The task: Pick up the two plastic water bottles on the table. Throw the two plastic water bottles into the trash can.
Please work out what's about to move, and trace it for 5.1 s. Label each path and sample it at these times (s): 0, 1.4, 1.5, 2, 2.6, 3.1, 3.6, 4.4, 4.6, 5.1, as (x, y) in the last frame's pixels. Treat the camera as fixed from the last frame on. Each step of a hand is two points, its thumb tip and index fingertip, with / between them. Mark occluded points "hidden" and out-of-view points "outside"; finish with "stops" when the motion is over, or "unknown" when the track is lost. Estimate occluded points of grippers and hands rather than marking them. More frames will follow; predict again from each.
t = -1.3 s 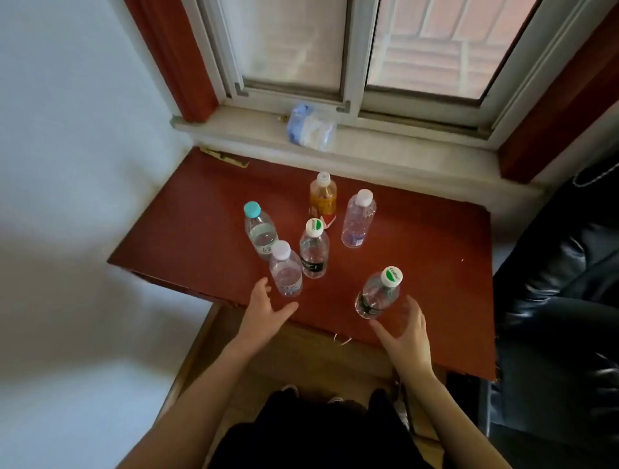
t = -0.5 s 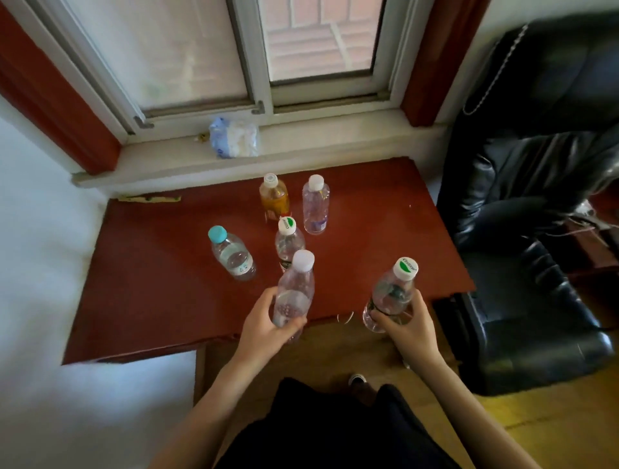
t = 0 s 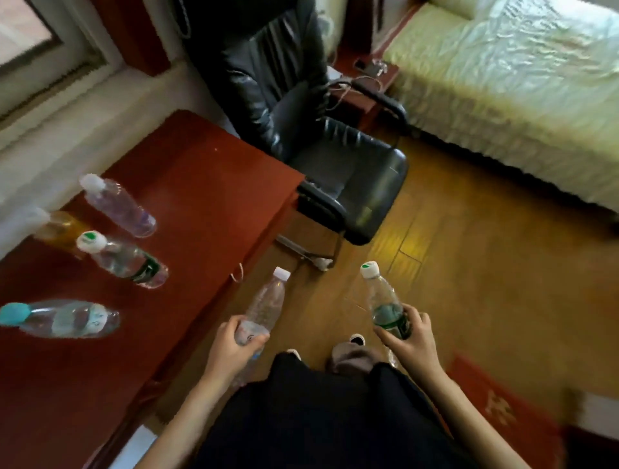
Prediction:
water bottle with white cap and white-blue label: (259, 319) outside outside outside outside outside outside outside outside outside
water bottle with green label: (386, 309) outside outside outside outside outside outside outside outside outside
left hand: (266, 335)/(251, 321) outside outside outside outside outside outside outside outside outside
right hand: (374, 332)/(392, 308) outside outside outside outside outside outside outside outside outside

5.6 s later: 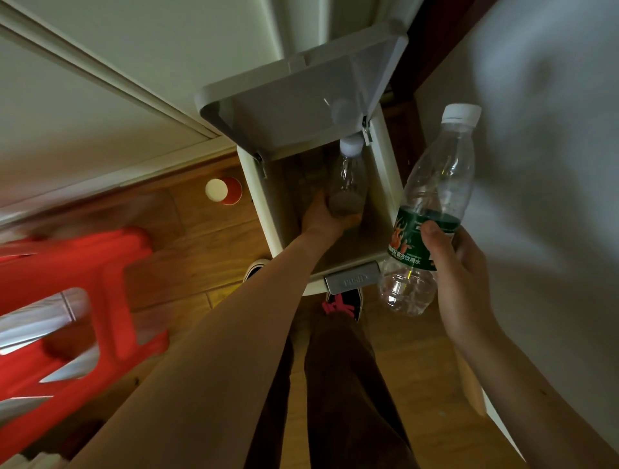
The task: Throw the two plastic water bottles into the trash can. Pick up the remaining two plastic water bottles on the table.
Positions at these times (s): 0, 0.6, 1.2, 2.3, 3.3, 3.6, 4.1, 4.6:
water bottle with white cap and white-blue label: (348, 184) (336, 179) hidden hidden hidden hidden hidden hidden
water bottle with green label: (429, 215) (411, 191) (324, 193) hidden hidden hidden hidden hidden
left hand: (360, 218)/(335, 192) (268, 194)/(251, 172) (266, 192)/(266, 203) unknown
right hand: (425, 229)/(422, 207) (395, 213)/(401, 200) (309, 232)/(328, 192) unknown

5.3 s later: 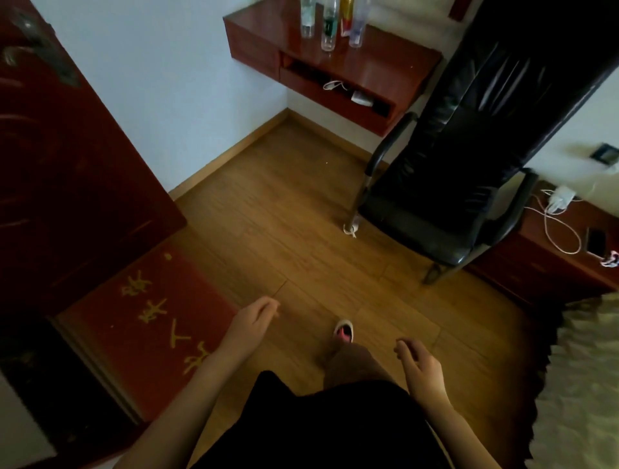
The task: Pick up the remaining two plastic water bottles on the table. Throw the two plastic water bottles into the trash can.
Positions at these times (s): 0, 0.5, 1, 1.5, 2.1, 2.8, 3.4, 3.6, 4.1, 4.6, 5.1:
water bottle with teal cap: (308, 15) (308, 15) (308, 15) (308, 15) (308, 15) (309, 3) (287, 28) (300, 32) (314, 77) (302, 144) (360, 242)
water bottle with green label: (330, 24) (330, 24) (330, 24) (330, 24) (330, 24) (331, 9) (312, 45) (307, 56) (253, 111) (222, 177) (240, 287)
left hand: (274, 303)/(284, 309) (281, 190)/(288, 192) (241, 125)/(247, 130) (258, 51)/(263, 52) (292, 11)/(288, 12) outside (288, 18)/(290, 24) (300, 23)/(304, 27) (311, 65)/(320, 75) (295, 134)/(303, 144) (355, 237)/(364, 245)
right hand: (397, 342)/(392, 344) (370, 177)/(368, 183) (318, 103)/(315, 108) (319, 57)/(316, 59) (324, 15)/(338, 13) (320, 5)/(335, 8) (304, 41)/(316, 41) (300, 50)/(311, 52) (254, 101)/(256, 115) (228, 165)/(223, 180) (249, 276)/(240, 293)

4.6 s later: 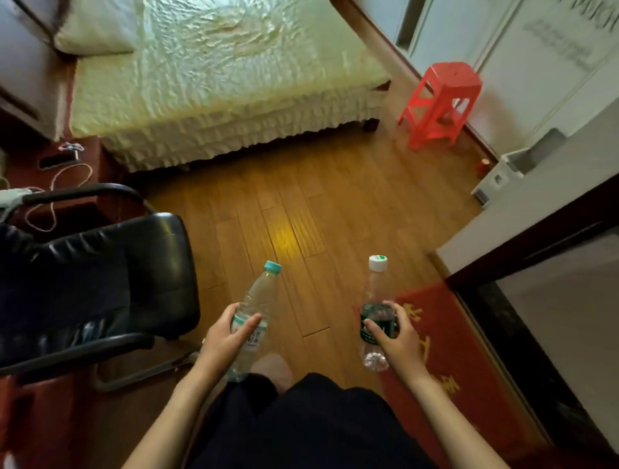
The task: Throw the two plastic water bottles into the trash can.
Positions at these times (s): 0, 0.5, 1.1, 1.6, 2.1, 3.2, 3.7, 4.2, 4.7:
water bottle with teal cap: (252, 319) (287, 170) (392, 75) (427, 20) outside (616, 31) (568, 117) (564, 129) (557, 140)
water bottle with green label: (377, 314) (396, 195) (455, 142) (489, 66) (523, 49) (608, 102) (548, 160) (539, 167) (537, 169)
left hand: (260, 317)/(254, 311) (289, 182)/(283, 182) (390, 94)/(383, 101) (418, 43)/(410, 49) (474, 10)/(470, 14) (582, 67)/(577, 69) (544, 142)/(537, 145) (538, 156)/(535, 158) (528, 167)/(529, 168)
right hand: (366, 323)/(378, 305) (386, 200)/(398, 190) (447, 142)/(459, 143) (482, 68)/(492, 69) (515, 48)/(527, 54) (605, 96)/(605, 110) (549, 156)/(545, 166) (535, 166)/(540, 166) (535, 165)/(535, 172)

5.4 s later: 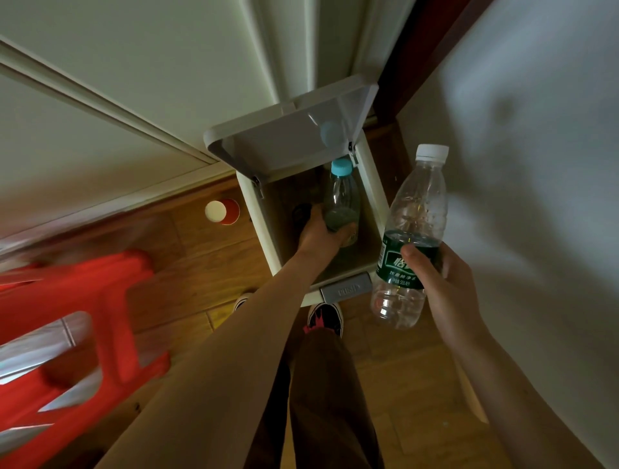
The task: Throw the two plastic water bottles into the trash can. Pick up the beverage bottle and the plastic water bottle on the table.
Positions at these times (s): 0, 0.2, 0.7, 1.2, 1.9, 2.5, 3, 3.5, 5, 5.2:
water bottle with teal cap: (340, 205) (322, 188) (322, 188) (322, 188) (322, 188) (322, 188) (322, 188) (322, 188) hidden hidden
water bottle with green label: (411, 242) (411, 231) (351, 204) (319, 204) (322, 208) (321, 200) (321, 193) (327, 191) stops
left hand: (353, 225)/(330, 205) (336, 218)/(323, 189) (262, 215)/(260, 211) (265, 216)/(266, 227) (265, 217)/(267, 225) (265, 217)/(266, 225) (266, 218)/(268, 224) (58, 357)/(124, 278) unknown
right hand: (401, 252)/(402, 234) (404, 249)/(406, 224) (322, 237)/(348, 199) (297, 224)/(316, 202) (303, 226)/(311, 214) (292, 220)/(315, 195) (300, 210)/(315, 194) (371, 303)/(388, 245) unknown

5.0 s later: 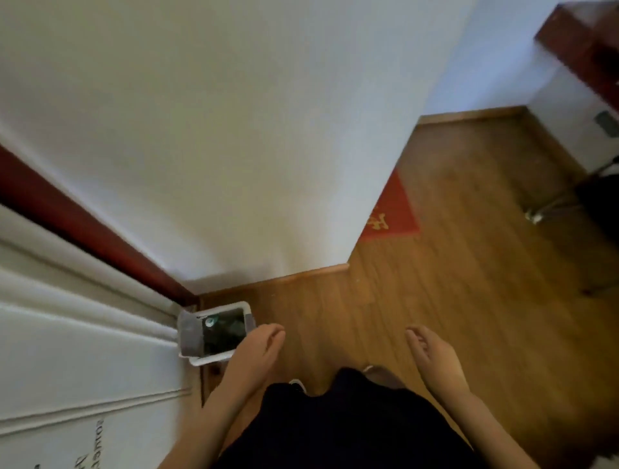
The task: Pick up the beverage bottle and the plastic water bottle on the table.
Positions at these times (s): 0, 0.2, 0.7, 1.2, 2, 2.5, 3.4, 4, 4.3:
left hand: (282, 332)/(288, 331) (353, 331)/(358, 334) (474, 302)/(473, 308) (482, 234)/(470, 237) (591, 127)/(582, 133) (587, 89)/(584, 92) (616, 40)/(615, 45) outside outside
right hand: (407, 333)/(402, 332) (467, 363)/(460, 363) (575, 366)/(563, 367) (602, 258)/(588, 261) outside outside outside outside outside

